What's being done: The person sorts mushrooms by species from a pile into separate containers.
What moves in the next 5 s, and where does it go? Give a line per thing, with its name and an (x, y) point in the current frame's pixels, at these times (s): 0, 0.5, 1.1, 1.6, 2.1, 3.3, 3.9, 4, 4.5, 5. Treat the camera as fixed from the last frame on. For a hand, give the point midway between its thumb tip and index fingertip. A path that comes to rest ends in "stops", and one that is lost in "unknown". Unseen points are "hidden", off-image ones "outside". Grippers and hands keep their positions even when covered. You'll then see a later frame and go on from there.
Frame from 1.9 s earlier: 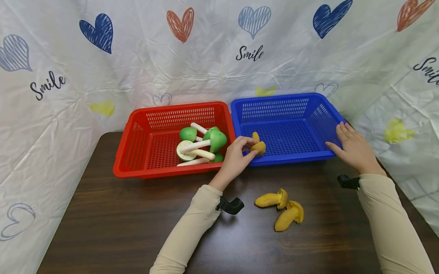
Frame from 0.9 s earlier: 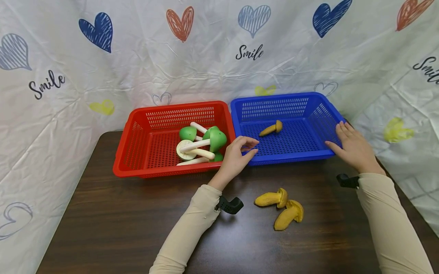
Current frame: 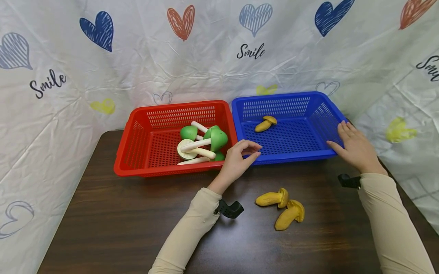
medium yellow-brown mushroom: (273, 198) (273, 198) (273, 198) (275, 198) (276, 198) (275, 195) (274, 187) (274, 186) (274, 183) (273, 178)
left hand: (267, 152) (271, 164) (281, 191) (282, 196) (281, 199) (281, 196) (279, 189) (279, 189) (279, 185) (278, 179)

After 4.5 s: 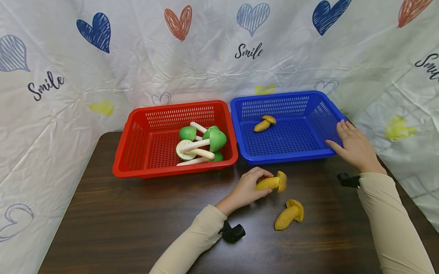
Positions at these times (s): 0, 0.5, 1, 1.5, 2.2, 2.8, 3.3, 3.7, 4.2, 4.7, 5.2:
medium yellow-brown mushroom: (273, 183) (272, 178) (271, 165) (269, 144) (279, 147) (288, 149) stops
left hand: (278, 184) (277, 179) (276, 167) (273, 145) (274, 146) (274, 148) (278, 154) (295, 189) (298, 212) (300, 214) (299, 217)

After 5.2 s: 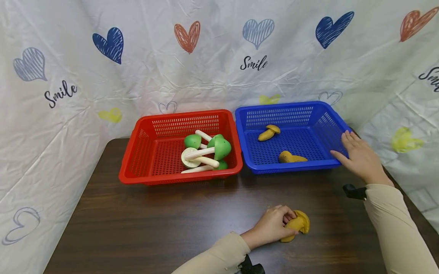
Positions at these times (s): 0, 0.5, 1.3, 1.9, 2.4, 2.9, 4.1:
thick yellow-brown mushroom: (296, 225) (296, 227) (302, 232) (300, 227) (296, 220) (279, 179) (273, 150)
left hand: (303, 227) (303, 228) (307, 234) (304, 229) (301, 220) (284, 181) (278, 151)

